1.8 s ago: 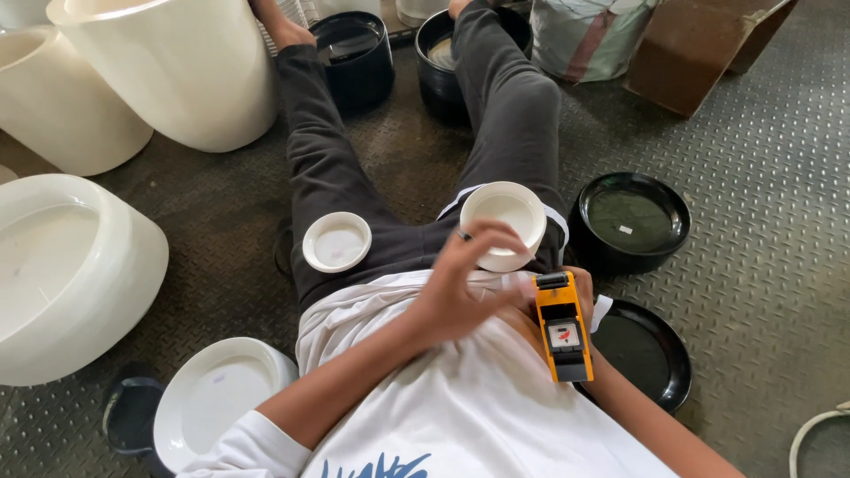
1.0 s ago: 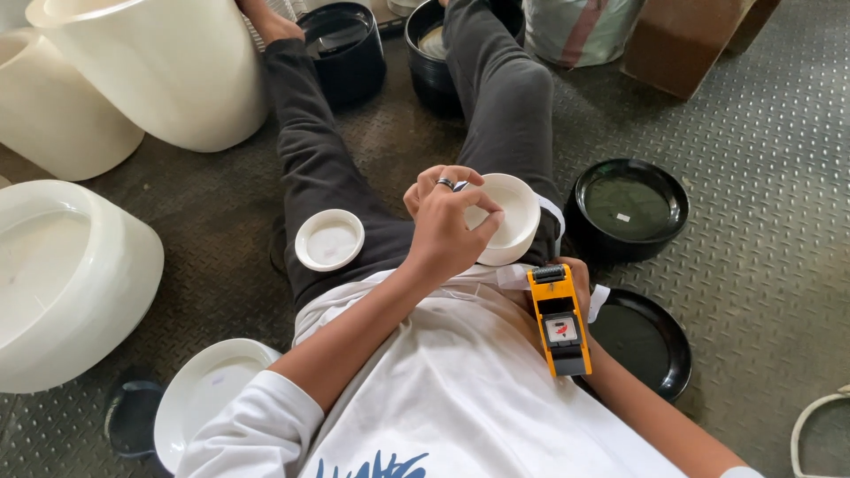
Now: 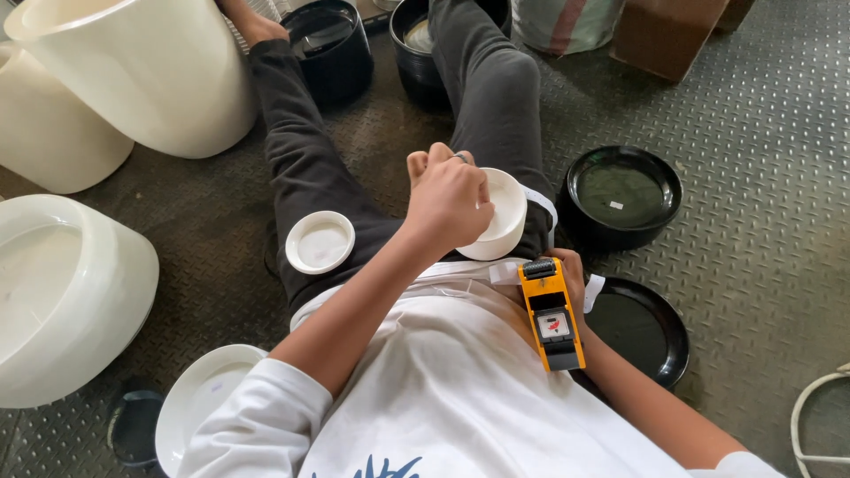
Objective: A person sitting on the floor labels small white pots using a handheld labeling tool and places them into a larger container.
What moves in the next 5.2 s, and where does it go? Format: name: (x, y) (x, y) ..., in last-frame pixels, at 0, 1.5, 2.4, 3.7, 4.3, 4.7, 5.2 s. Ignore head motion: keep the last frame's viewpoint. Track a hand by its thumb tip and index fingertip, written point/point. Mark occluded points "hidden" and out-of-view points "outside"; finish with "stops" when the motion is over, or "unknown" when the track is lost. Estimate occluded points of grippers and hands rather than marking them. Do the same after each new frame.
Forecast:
orange price labeling gun: (551, 315) (602, 314) stops
small white saucer: (320, 242) (320, 242) (216, 384) (180, 427) stops
small white saucer: (494, 207) (457, 233) (460, 235) (413, 258) (425, 258) stops
stack of small white saucers: (493, 223) (458, 234) (464, 236) (419, 254) (428, 252) stops
left hand: (484, 209)/(481, 208) (434, 230)/(411, 199) (189, 369)/(171, 348) (381, 239)/(422, 213) (406, 255)/(409, 194) (405, 262)/(415, 202) (406, 261)/(416, 208)
right hand: (560, 260)/(547, 254) (603, 265)/(614, 214) (478, 235)/(475, 191) (430, 215)/(432, 199) (440, 249)/(456, 240) (445, 275)/(444, 235) (453, 270)/(456, 227)

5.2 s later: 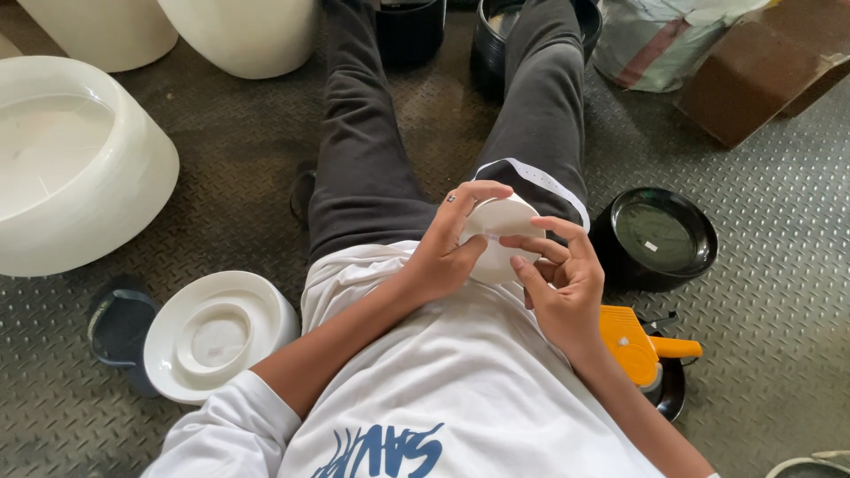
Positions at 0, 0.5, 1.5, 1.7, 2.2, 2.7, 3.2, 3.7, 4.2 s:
small white saucer: (503, 239) (504, 239) (504, 235) (504, 235) (504, 235) (504, 232) (507, 231) (497, 225) (527, 235)
stack of small white saucers: (501, 235) (501, 235) (505, 228) (505, 228) (505, 228) (506, 226) (505, 232) (496, 226) (526, 236)
left hand: (474, 241)/(509, 192) (483, 232)/(514, 194) (483, 229)/(509, 195) (486, 235)/(510, 197) (481, 228)/(507, 195) (491, 232)/(508, 196) (501, 234)/(511, 185) (489, 227)/(487, 180) (512, 224)/(532, 189)
right hand: (518, 263)/(536, 222) (514, 265)/(535, 220) (506, 265)/(514, 227) (505, 267)/(507, 229) (500, 272)/(499, 234) (504, 272)/(506, 234) (633, 345)/(647, 289) (616, 347)/(641, 305) (624, 339)/(642, 303)

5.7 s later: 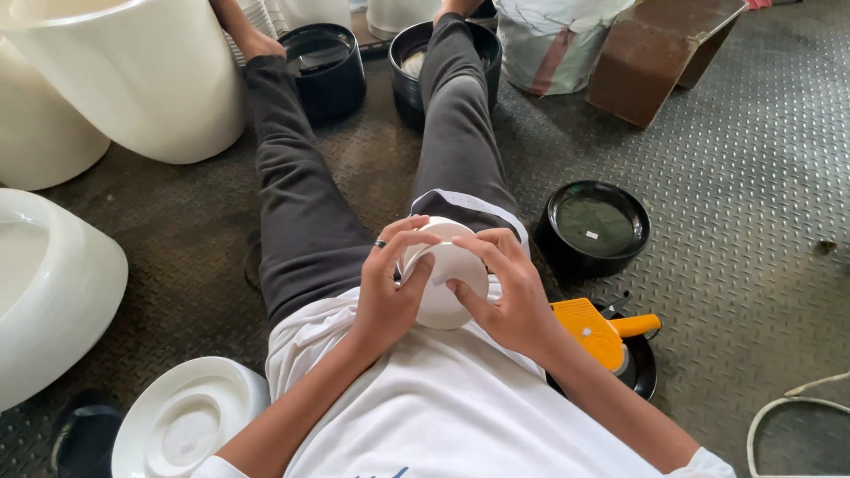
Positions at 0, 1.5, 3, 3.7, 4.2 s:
small white saucer: (445, 284) (480, 273) (291, 265) (163, 432) (179, 434)
small white saucer: hidden (430, 256) (417, 244) stops
stack of small white saucers: (437, 243) (429, 260) (416, 251) stops
left hand: (428, 256)/(440, 240) (400, 237)/(404, 213) (283, 245)/(293, 248) (166, 414)/(170, 398) (185, 429)/(175, 401)
right hand: (451, 280)/(449, 241) (502, 234)/(513, 224) (408, 268)/(423, 258) (416, 263)/(424, 260) (415, 266)/(425, 263)

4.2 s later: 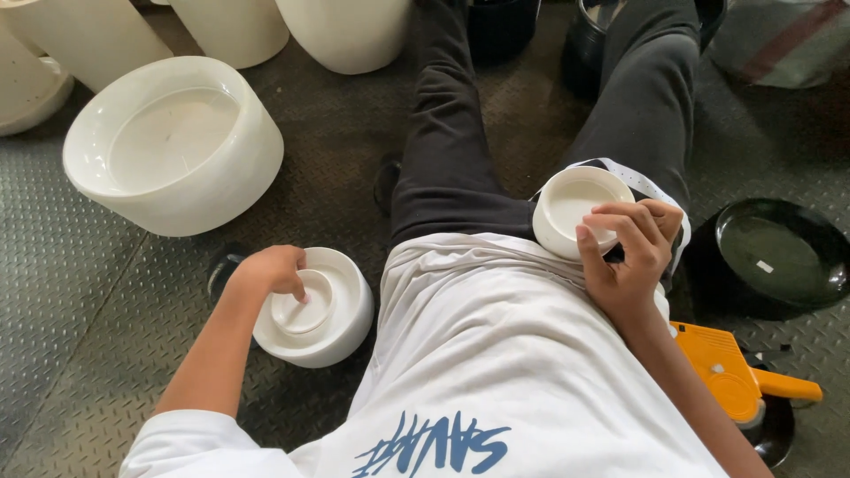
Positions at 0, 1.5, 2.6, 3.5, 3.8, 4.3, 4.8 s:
orange price labeling gun: (720, 373) (720, 373) (729, 364) (719, 353) stops
small white saucer: (586, 206) (620, 229) (612, 227) (620, 240) stops
stack of small white saucers: (582, 214) (617, 235) (610, 234) (614, 243) stops
small price sticker: hidden hidden hidden hidden hidden (714, 217) (620, 224)
left hand: (304, 300)/(300, 275) (606, 220)/(607, 188) (588, 213)/(600, 195) (585, 219)/(603, 193) (587, 217)/(603, 191) (585, 219)/(603, 204) (588, 219)/(598, 211)
right hand: (576, 225)/(585, 225) (774, 415)/(764, 340) (761, 427)/(796, 400) (689, 280)/(726, 287) (678, 290)/(709, 297) (751, 230)/(734, 212) (699, 237)/(661, 197)

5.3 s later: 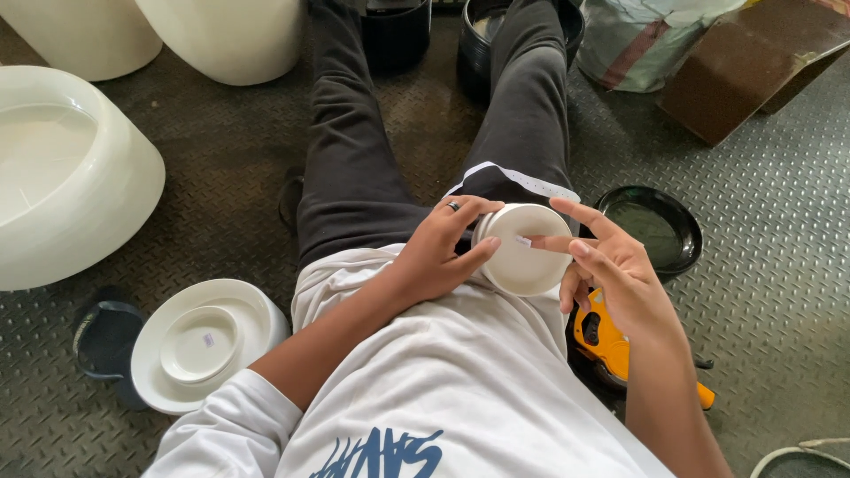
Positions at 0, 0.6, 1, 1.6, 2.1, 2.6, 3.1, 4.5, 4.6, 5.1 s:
stack of small white saucers: (519, 248) (523, 249) (524, 249) (518, 246) (515, 243) (520, 243) (525, 246) (527, 229) (526, 228) (525, 235)
left hand: (496, 238)/(505, 207) (517, 255)/(511, 219) (518, 254)/(512, 217) (512, 252)/(500, 216) (506, 245)/(497, 213) (499, 218)/(498, 217) stops
right hand: (580, 246)/(559, 202) (572, 260)/(562, 207) (565, 263)/(565, 208) (541, 264)/(553, 234) (508, 293)/(525, 245) (502, 301)/(515, 245) (545, 268)/(570, 221) (538, 269)/(578, 226) (537, 267)/(578, 225) (546, 259)/(575, 220)

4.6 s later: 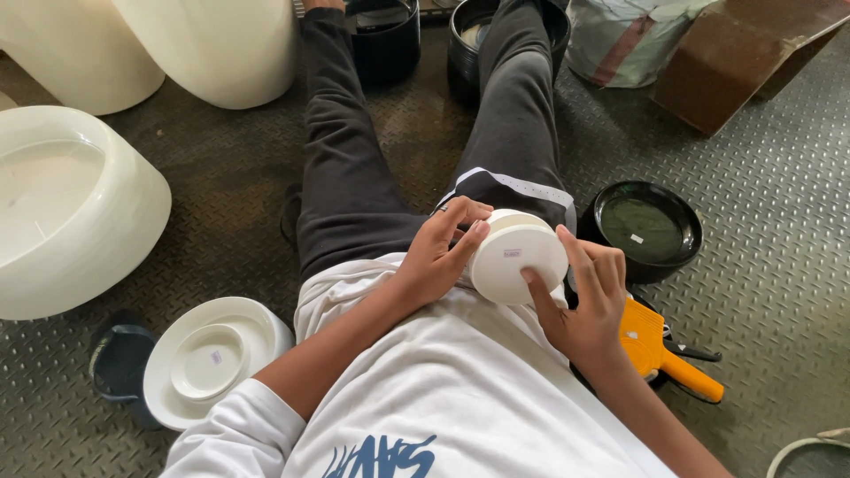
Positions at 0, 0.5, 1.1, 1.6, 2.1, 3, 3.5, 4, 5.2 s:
small white saucer: (518, 264) (519, 260) (517, 259) (518, 259) (522, 263) (497, 265) (289, 268) (196, 348) (202, 355)
stack of small white saucers: (510, 232) (510, 239) (509, 239) (510, 237) (505, 225) (518, 218) (518, 241) (513, 245) (513, 249)
small price sticker: (511, 254) (513, 248) (511, 247) (510, 248) (518, 250) (499, 251) (293, 256) hidden hidden
left hand: (483, 222)/(491, 225) (485, 223)/(491, 224) (485, 223)/(488, 222) (486, 223)/(488, 221) (491, 233)/(486, 220) (455, 228)/(489, 225) (268, 247)/(276, 253) (193, 324)/(198, 328) (193, 356)/(183, 346)
right hand: (524, 270)/(559, 227) (533, 261)/(558, 221) (531, 261)/(555, 222) (531, 260)/(557, 223) (532, 269)/(567, 242) (528, 258)/(538, 254) (499, 285)/(517, 267) (501, 285)/(516, 271) (503, 290)/(515, 275)

